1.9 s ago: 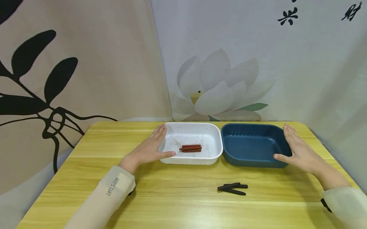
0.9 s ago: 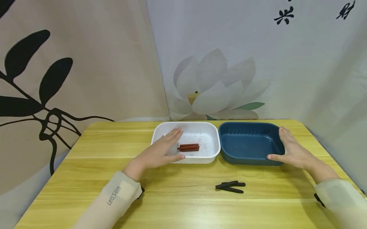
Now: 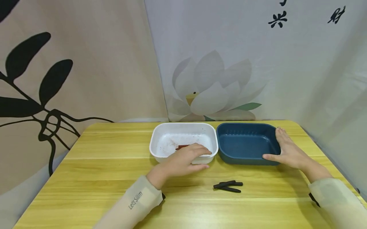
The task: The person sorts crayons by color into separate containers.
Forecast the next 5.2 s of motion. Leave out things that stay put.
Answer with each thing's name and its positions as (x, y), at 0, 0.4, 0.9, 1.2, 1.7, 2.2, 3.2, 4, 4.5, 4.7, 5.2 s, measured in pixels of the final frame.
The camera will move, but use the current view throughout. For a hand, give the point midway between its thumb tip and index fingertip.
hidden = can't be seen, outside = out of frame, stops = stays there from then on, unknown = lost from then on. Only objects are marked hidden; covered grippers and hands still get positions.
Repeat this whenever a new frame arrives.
black crayon: (225, 184) (225, 184) (225, 184) (227, 183) (229, 185) (228, 187) (236, 175) (245, 158) (244, 147) stops
left hand: (207, 160) (216, 170) (221, 182) (219, 185) (220, 186) (218, 186) (227, 175) (237, 159) (238, 148) stops

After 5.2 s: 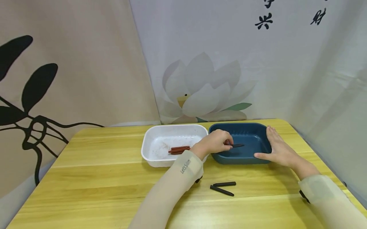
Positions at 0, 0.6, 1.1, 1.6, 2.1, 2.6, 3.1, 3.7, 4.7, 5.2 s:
black crayon: (225, 184) (225, 184) (225, 184) (225, 184) (225, 184) (230, 185) (230, 186) (231, 185) (237, 180) (237, 168)
left hand: (229, 146) (226, 145) (224, 153) (225, 170) (222, 181) (221, 186) (221, 186) (221, 184) (227, 179) (228, 169)

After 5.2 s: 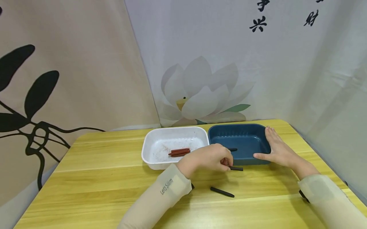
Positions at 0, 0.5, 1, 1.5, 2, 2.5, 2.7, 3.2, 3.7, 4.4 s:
black crayon: (235, 169) (235, 154) (230, 142) (229, 140) hidden hidden hidden (219, 139) stops
left hand: (227, 169) (227, 156) (223, 144) (222, 142) (223, 143) (224, 144) (224, 148) (224, 162) (221, 179) (216, 194)

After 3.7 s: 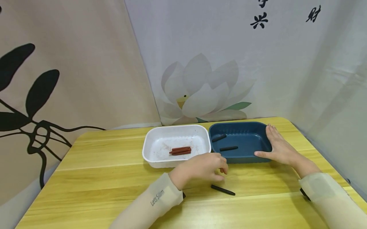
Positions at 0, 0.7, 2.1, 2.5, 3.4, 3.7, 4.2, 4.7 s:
black crayon: (223, 190) (226, 191) (231, 185) (232, 180) (233, 159) (233, 151) (232, 143) (232, 142)
left hand: (222, 177) (217, 192) (221, 185) (222, 180) (224, 161) (224, 152) (224, 145) (224, 144)

